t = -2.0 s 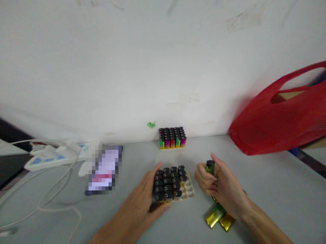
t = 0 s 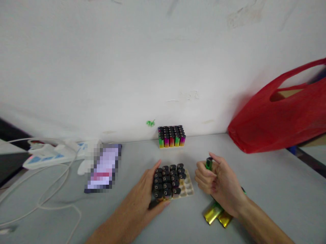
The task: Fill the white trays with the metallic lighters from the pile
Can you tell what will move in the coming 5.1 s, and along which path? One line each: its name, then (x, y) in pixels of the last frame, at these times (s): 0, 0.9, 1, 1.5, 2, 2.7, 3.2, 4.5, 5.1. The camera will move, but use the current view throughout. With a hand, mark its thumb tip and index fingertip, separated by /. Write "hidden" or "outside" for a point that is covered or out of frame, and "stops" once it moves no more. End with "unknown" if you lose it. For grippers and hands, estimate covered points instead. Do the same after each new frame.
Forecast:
green and gold lighter: (209, 167) (204, 168) (201, 168) (190, 185) (184, 189) (183, 184) stops
green and gold lighter: (227, 216) (227, 216) (227, 216) (227, 216) (227, 216) (227, 216) (227, 216) (227, 216) (207, 174)
right hand: (204, 153)/(214, 176) (200, 153)/(203, 176) (198, 155)/(196, 174) (188, 186)/(182, 181) (181, 195)/(179, 188) (183, 190)/(179, 181) (228, 206)/(214, 184) (202, 174)/(210, 173) (205, 161)/(211, 169)

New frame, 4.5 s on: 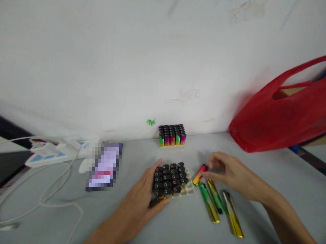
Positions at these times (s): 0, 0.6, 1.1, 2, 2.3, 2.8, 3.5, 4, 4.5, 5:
green and gold lighter: (216, 197) (207, 173) (216, 154) (208, 167) (207, 168) (206, 167) (188, 190) stops
red and gold lighter: (200, 175) (200, 175) (200, 175) (200, 175) (200, 175) (200, 175) (200, 175) (200, 175) (199, 175) (198, 165)
right hand: (202, 173)/(210, 172) (205, 160)/(212, 168) (212, 153)/(208, 155) (202, 157)/(212, 176) (203, 153)/(212, 177) (201, 154)/(208, 175) (185, 196)/(181, 188) (185, 197)/(182, 192) (198, 164)/(211, 178) (195, 167)/(199, 170)

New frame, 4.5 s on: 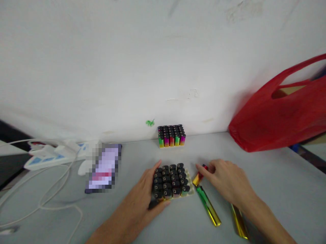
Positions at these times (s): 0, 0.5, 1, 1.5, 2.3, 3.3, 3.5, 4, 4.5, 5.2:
red and gold lighter: (200, 176) (199, 166) (202, 161) (204, 170) (209, 167) (202, 164) (201, 170) (191, 168) (187, 166) (187, 166)
right hand: (198, 164)/(211, 178) (195, 167)/(199, 171) (195, 160)/(190, 164) (200, 153)/(204, 180) (204, 155)/(212, 176) (200, 152)/(198, 169) (193, 158)/(193, 171) (187, 168)/(184, 164) (195, 166)/(188, 153) (201, 191)/(211, 196)

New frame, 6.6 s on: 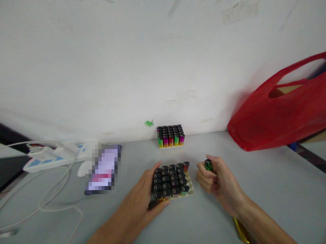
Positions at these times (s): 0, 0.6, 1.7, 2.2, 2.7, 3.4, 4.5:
green and gold lighter: (209, 167) (207, 166) (202, 171) (189, 170) stops
silver and gold lighter: (242, 230) (242, 230) (242, 230) (242, 230) (242, 230) (242, 230) (204, 170)
right hand: (202, 154)/(213, 176) (202, 154)/(213, 176) (196, 155)/(196, 166) (188, 170)/(185, 169) (188, 171)/(188, 169) (209, 160)/(224, 181) (199, 152)/(199, 167)

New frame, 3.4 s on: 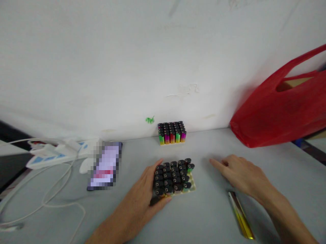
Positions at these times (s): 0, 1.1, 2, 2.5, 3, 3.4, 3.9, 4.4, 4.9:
silver and gold lighter: (240, 215) (207, 167) (208, 158) (209, 164) (208, 163) (203, 165) (198, 171) (190, 177) (191, 176)
left hand: (166, 195)/(164, 161) (167, 193)/(165, 161) (166, 194)/(165, 161) (166, 194)/(165, 161) (166, 195)/(164, 161) (165, 194)/(163, 160) (166, 194)/(158, 159) stops
right hand: (210, 158)/(225, 178) (201, 149)/(201, 164) (207, 147)/(208, 170) (204, 153)/(215, 174) (205, 151)/(214, 175) (202, 152)/(201, 171) (197, 162)/(197, 167) (188, 177)/(188, 174) (184, 212)/(182, 152)

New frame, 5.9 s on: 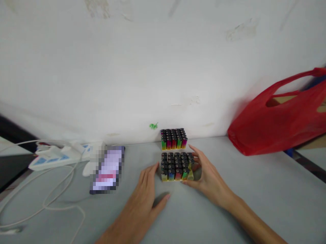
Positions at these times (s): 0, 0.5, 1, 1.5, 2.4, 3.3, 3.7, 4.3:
white tray being filled with lighters: (177, 167) (176, 156) (176, 154) (176, 155) (175, 154) (175, 154) (175, 156) (175, 157)
left hand: (165, 190)/(162, 164) (164, 191)/(162, 166) (157, 179)/(152, 157) (146, 168)/(151, 152) (160, 150)/(167, 141) (156, 149)/(168, 145) (157, 151)/(169, 146) (156, 152)/(165, 147)
right hand: (182, 179)/(189, 146) (180, 165)/(189, 137) (181, 164)/(189, 138) (193, 166)/(188, 139) (187, 161)/(184, 140) (189, 158)/(185, 139) (190, 160)/(185, 142) (188, 159)/(184, 143)

